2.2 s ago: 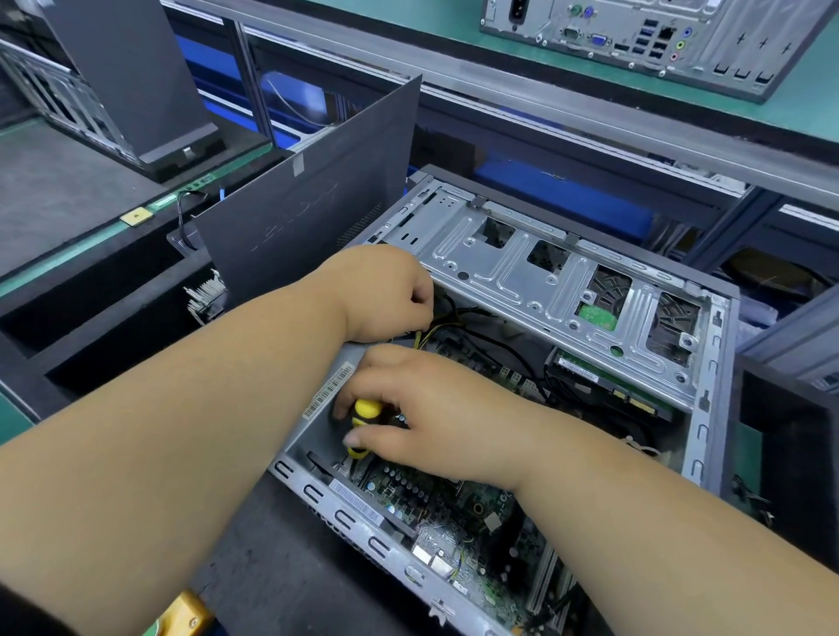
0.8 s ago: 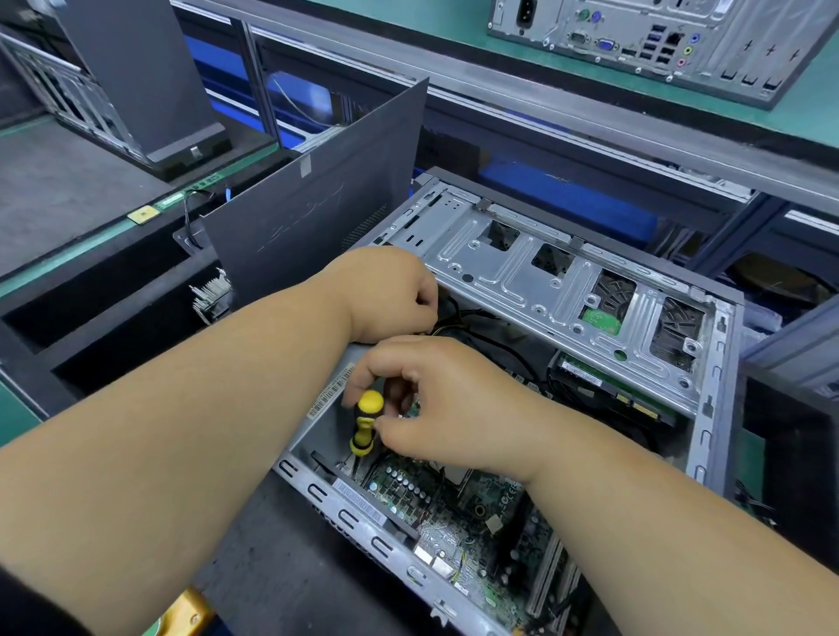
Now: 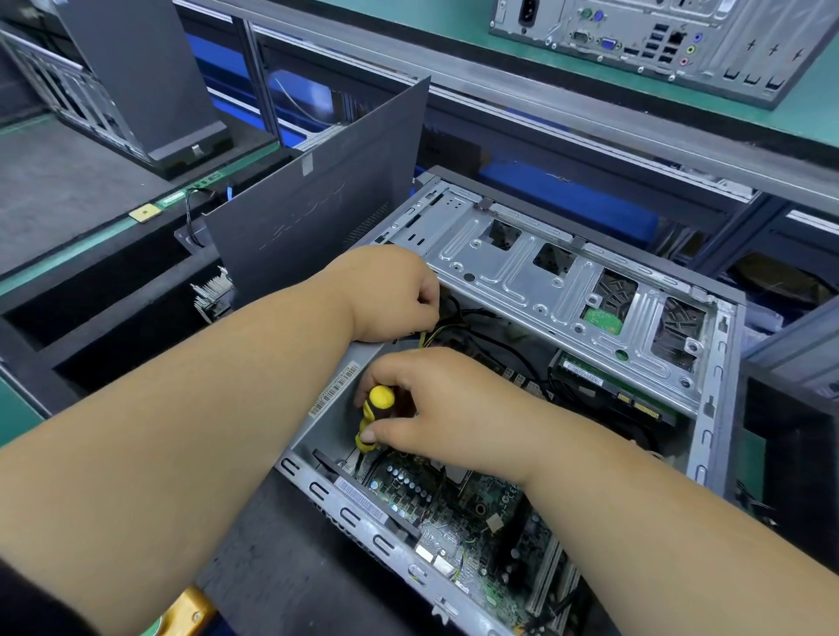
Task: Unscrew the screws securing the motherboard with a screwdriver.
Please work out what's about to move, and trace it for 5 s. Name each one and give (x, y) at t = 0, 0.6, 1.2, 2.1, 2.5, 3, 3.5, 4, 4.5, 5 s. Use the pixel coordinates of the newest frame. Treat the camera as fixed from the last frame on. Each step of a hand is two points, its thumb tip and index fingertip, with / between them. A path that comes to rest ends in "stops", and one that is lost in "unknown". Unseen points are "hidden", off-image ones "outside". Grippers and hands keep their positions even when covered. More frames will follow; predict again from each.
yellow and black screwdriver: (368, 431) (395, 393) (686, 307) outside outside outside (705, 468) (701, 473) (642, 469) (631, 467)
small metal screw: (355, 473) (364, 456) (518, 350) hidden hidden hidden hidden hidden hidden hidden
left hand: (428, 311)/(426, 322) (423, 315)/(422, 329) (515, 319)/(542, 337) outside outside (661, 475)/(680, 488) (558, 496)/(599, 465) (535, 483)/(602, 496) (547, 457)/(613, 461) (579, 476)/(600, 461)
right hand: (362, 432)/(355, 404) (393, 375)/(391, 363) (781, 260)/(750, 263) unknown

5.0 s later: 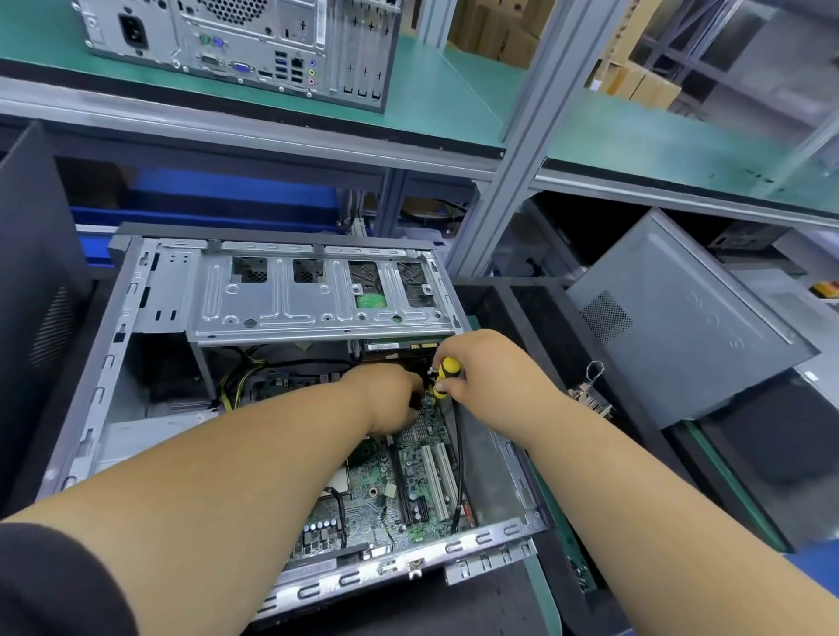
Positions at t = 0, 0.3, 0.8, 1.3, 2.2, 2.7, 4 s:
yellow and black screwdriver: (443, 384) (441, 385) (444, 385) (358, 391) (261, 399) (259, 399) (271, 399)
left hand: (416, 411)/(419, 393) (418, 410)/(433, 401) (418, 416)/(436, 412) (333, 443)/(356, 415) (190, 483)/(213, 475) (216, 486)/(232, 478) (278, 439)/(299, 424)
right hand: (435, 377)/(437, 365) (433, 380)/(434, 367) (436, 378)/(436, 366) (345, 385)/(349, 368) (237, 390)/(250, 369) (239, 385)/(260, 370) (259, 382)/(277, 377)

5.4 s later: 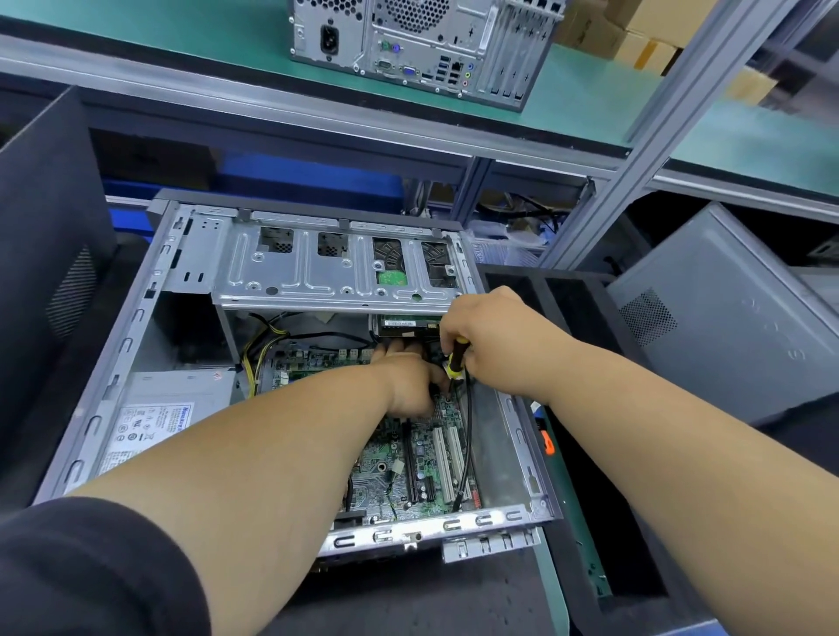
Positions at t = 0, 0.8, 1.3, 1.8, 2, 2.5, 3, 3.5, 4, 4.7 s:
right hand: (466, 350)/(439, 349) (440, 353)/(441, 335) (439, 356)/(436, 340) (437, 354)/(448, 345) (449, 350)/(447, 336) (453, 359)/(445, 335) (442, 354)/(441, 337) (436, 358)/(439, 346) (437, 364)/(439, 353) (452, 354)/(440, 344)

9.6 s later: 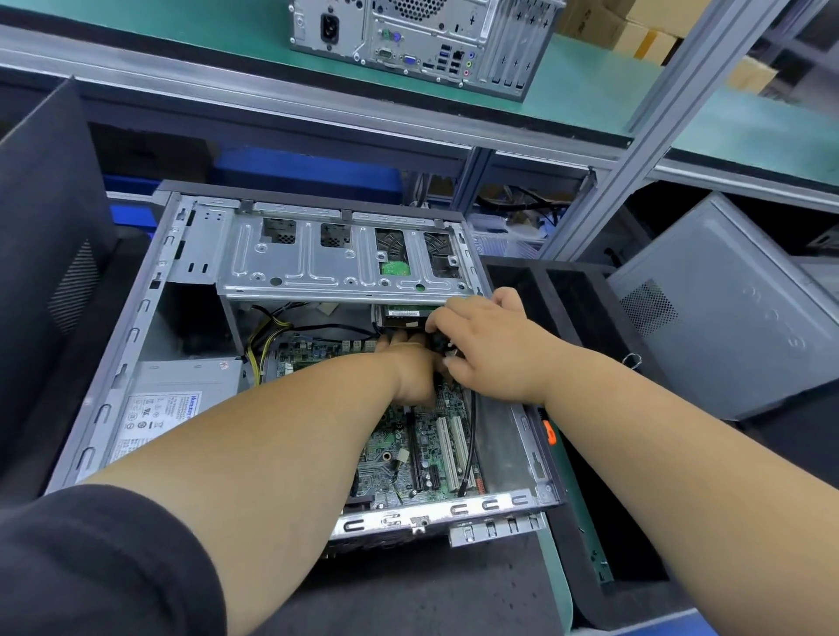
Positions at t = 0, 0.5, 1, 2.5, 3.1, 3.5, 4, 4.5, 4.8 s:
yellow and black screwdriver: (454, 357) (454, 359) (459, 355) (463, 353) (458, 362) (460, 356) (457, 360) (474, 348) (502, 348)
left hand: (433, 402)/(443, 372) (433, 404)/(449, 381) (433, 402)/(458, 379) (433, 402)/(447, 373) (431, 403)/(450, 379) (432, 400)/(447, 373) (431, 402)/(454, 379) (449, 392)/(441, 387) (442, 379)/(433, 384)
right hand: (451, 355)/(433, 326) (461, 355)/(429, 324) (463, 345)/(437, 322) (449, 353)/(439, 338) (459, 359)/(432, 330) (450, 357)/(431, 327) (465, 348)/(437, 325) (482, 330)/(455, 309) (508, 340)/(498, 325)

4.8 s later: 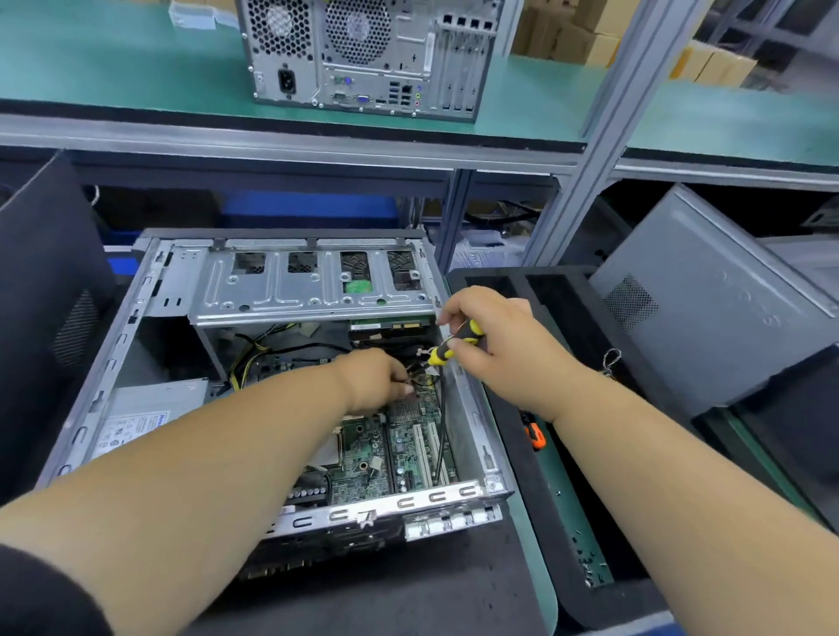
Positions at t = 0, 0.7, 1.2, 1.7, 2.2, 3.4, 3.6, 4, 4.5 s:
yellow and black screwdriver: (447, 349) (639, 324) (698, 352) (575, 310) (394, 359) (376, 456) (380, 459) (385, 460) (395, 470)
left hand: (412, 387)/(406, 392) (546, 360)/(526, 382) (640, 411)/(632, 397) (503, 358)/(504, 367) (370, 463)/(353, 454) (350, 454)/(349, 446) (346, 455)/(347, 446) (343, 456)/(344, 448) (334, 448)/(342, 447)
right hand: (453, 340)/(441, 327) (684, 290)/(681, 304) (744, 324)/(731, 331) (596, 290)/(602, 290) (378, 328)/(381, 316) (358, 453)/(350, 442) (362, 460)/(354, 446) (372, 460)/(356, 451) (367, 459)/(373, 444)

